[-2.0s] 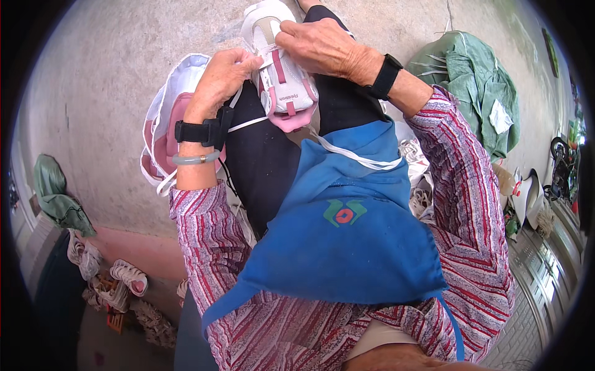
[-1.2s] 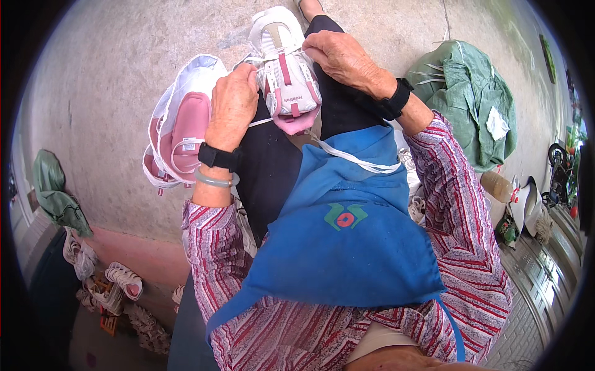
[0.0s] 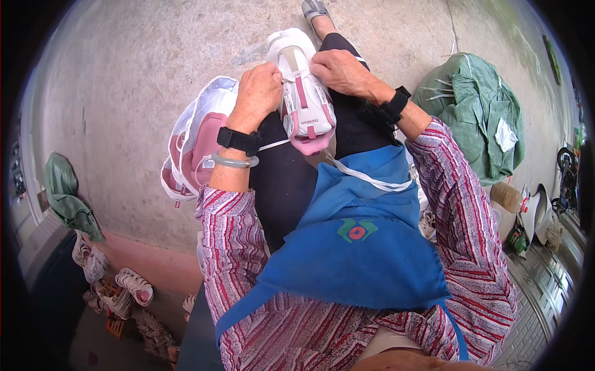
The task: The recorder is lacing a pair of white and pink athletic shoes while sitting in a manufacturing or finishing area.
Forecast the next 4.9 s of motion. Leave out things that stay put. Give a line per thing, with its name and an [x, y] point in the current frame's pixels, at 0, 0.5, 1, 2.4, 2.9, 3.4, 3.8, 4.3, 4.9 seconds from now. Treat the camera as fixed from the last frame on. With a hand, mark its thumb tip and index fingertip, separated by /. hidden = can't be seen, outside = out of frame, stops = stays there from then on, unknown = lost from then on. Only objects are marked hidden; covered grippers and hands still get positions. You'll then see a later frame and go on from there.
white and pink shoe upper: [301, 91] [314, 90] [301, 88] [297, 79] [302, 83] [303, 75] [312, 57] [313, 56] [310, 61]
white shoelace: [296, 76] [309, 77] [297, 71] [295, 76] [297, 72] [308, 73] [315, 58] [314, 52] [309, 53]
left hand: [279, 74]/[277, 77] [298, 78]/[295, 82] [293, 85]/[284, 81] [310, 88]/[300, 89] [298, 85]/[294, 86] [311, 84]/[296, 62] [315, 71]/[301, 60] [316, 68]/[311, 62] [309, 70]/[302, 59]
right hand: [313, 66]/[321, 69] [326, 69]/[334, 73] [319, 89]/[320, 70] [321, 92]/[313, 77] [323, 84]/[317, 69] [325, 140]/[330, 140] [318, 74]/[329, 69] [315, 62]/[328, 62] [316, 66]/[322, 65]

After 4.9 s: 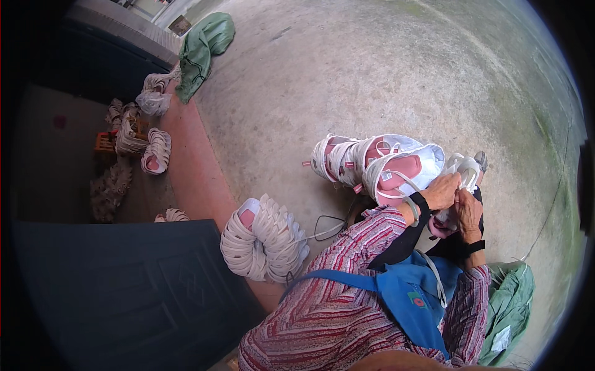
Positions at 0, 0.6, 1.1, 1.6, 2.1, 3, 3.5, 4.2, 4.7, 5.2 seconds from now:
white and pink shoe upper: [458, 188] [452, 190] [452, 190] [452, 190] [453, 196] [450, 196] [448, 197] [448, 193] [454, 198] [458, 202]
white shoelace: [462, 184] [436, 231] [475, 229] [447, 233] [446, 207] [443, 206] [442, 195] [439, 203] [455, 208] [459, 200]
left hand: [453, 192]/[456, 183] [455, 198]/[456, 217] [447, 340]/[438, 339] [454, 201]/[460, 216] [443, 214]/[437, 205] [438, 218]/[433, 228] [429, 200]/[428, 214] [440, 230]/[437, 232] [440, 222]/[430, 239] [424, 223]/[414, 247]
right hand: [458, 194]/[461, 197] [406, 309]/[417, 312] [470, 224]/[460, 223] [432, 279]/[423, 284] [470, 208]/[474, 200] [468, 194]/[470, 189] [464, 196]/[465, 191] [455, 211]/[462, 198] [464, 214]/[466, 209] [480, 221]/[472, 222]

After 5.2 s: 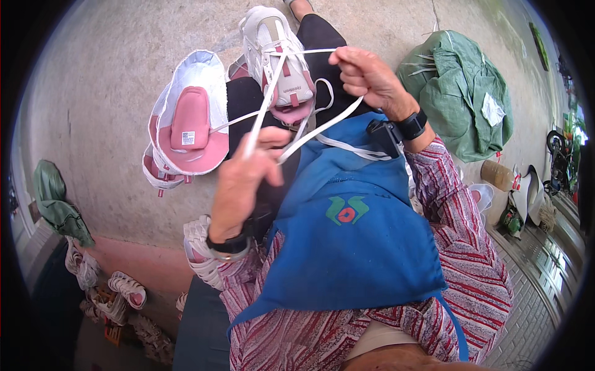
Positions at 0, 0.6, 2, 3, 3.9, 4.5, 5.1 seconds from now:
white shoelace: [280, 65] [281, 54] [277, 59] [271, 55] [270, 54] [276, 50] [277, 54]
left hand: [255, 148]/[280, 171] [75, 292]/[78, 294] [249, 80]/[245, 82] [246, 63]/[242, 67] [252, 63]/[247, 69] [271, 74]/[259, 56] [263, 74]/[259, 68]
right hand: [341, 49]/[332, 60] [398, 33]/[397, 35] [332, 90]/[329, 83] [311, 54]/[309, 53] [294, 49]/[301, 56] [298, 66]/[309, 47] [308, 75]/[304, 56]

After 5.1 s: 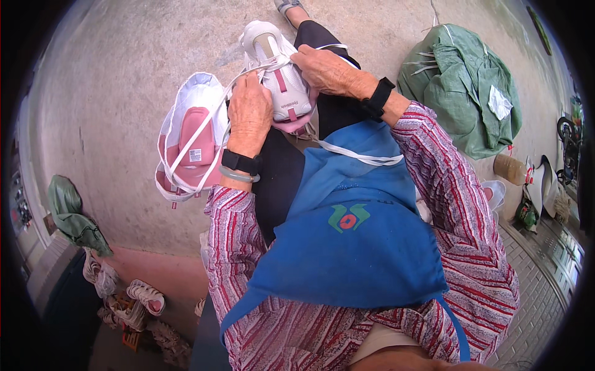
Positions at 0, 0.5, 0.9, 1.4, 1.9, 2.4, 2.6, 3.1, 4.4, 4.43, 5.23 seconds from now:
white shoelace: [274, 64] [274, 64] [275, 58] [259, 65] [268, 72] [326, 117] [326, 83] [273, 89] [280, 86] [279, 85] [275, 69]
left hand: [262, 84]/[257, 79] [269, 83]/[272, 74] [278, 70]/[274, 68] [273, 77]/[265, 80] [269, 94]/[295, 98] [420, 193]/[421, 191] [402, 189]/[394, 192] [272, 103]/[283, 100] [255, 67]/[250, 63] [254, 72]/[249, 69] [261, 69]/[256, 68]
right hand: [307, 81]/[301, 63] [305, 70]/[300, 61] [298, 68]/[298, 63] [284, 63]/[284, 60] [348, 85]/[349, 94] [335, 99]/[316, 123] [328, 85]/[319, 96] [323, 87]/[324, 86] [293, 101]/[286, 107] [298, 97]/[291, 104] [305, 90]/[288, 56]

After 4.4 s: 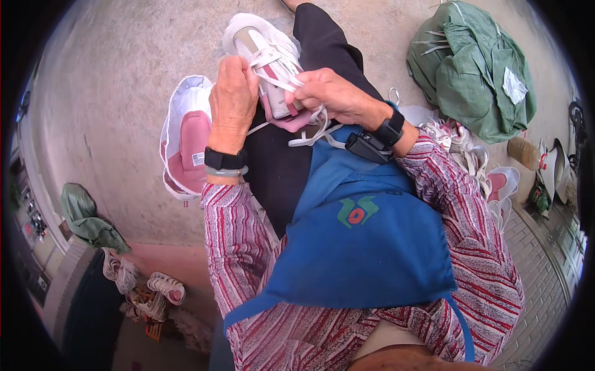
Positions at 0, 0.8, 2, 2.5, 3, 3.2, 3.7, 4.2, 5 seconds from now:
white shoelace: [277, 79] [271, 63] [274, 73] [280, 87] [273, 74] [271, 71] [274, 65] stops
left hand: [250, 67]/[244, 64] [257, 63]/[252, 63] [279, 83]/[287, 86] [307, 98]/[323, 115] [241, 177]/[265, 176] [158, 250]/[162, 247] [133, 307]/[131, 304] [261, 120]/[266, 115] [255, 94]/[257, 93]
right hand: [297, 91]/[291, 99] [306, 81]/[282, 49] [295, 137]/[293, 131] [312, 89]/[295, 64] [345, 49]/[342, 62] [378, 37]/[375, 44] [377, 25]/[376, 27] [342, 102]/[337, 91] [341, 100]/[340, 96]

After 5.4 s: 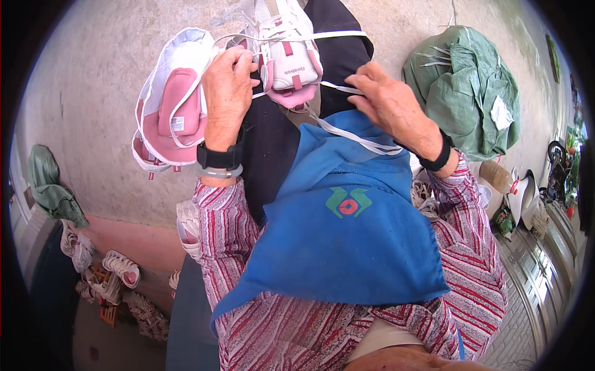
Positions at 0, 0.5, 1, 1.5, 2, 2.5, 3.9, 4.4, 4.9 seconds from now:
white and pink shoe upper: [286, 48] [284, 48] [281, 48] [274, 48] [271, 46] [281, 40] [285, 45] stops
white shoelace: [284, 38] [283, 38] [277, 39] [268, 40] [265, 34] [270, 31] [315, 100] [298, 91] [307, 110]
left hand: [251, 52]/[251, 49] [253, 40]/[251, 43] [263, 53]/[246, 45] [255, 59]/[244, 47] [251, 52]/[254, 42] [293, 55]/[288, 52] [318, 86]/[339, 100] [326, 141]/[331, 158] [333, 160]/[329, 182]
right hand: [357, 95]/[358, 85] [346, 76]/[341, 71] [314, 35]/[319, 33] [303, 30]/[301, 27] [295, 29]/[304, 27] [300, 45]/[309, 35] [456, 150]/[449, 90] [305, 32]/[303, 25] [317, 34]/[331, 44]

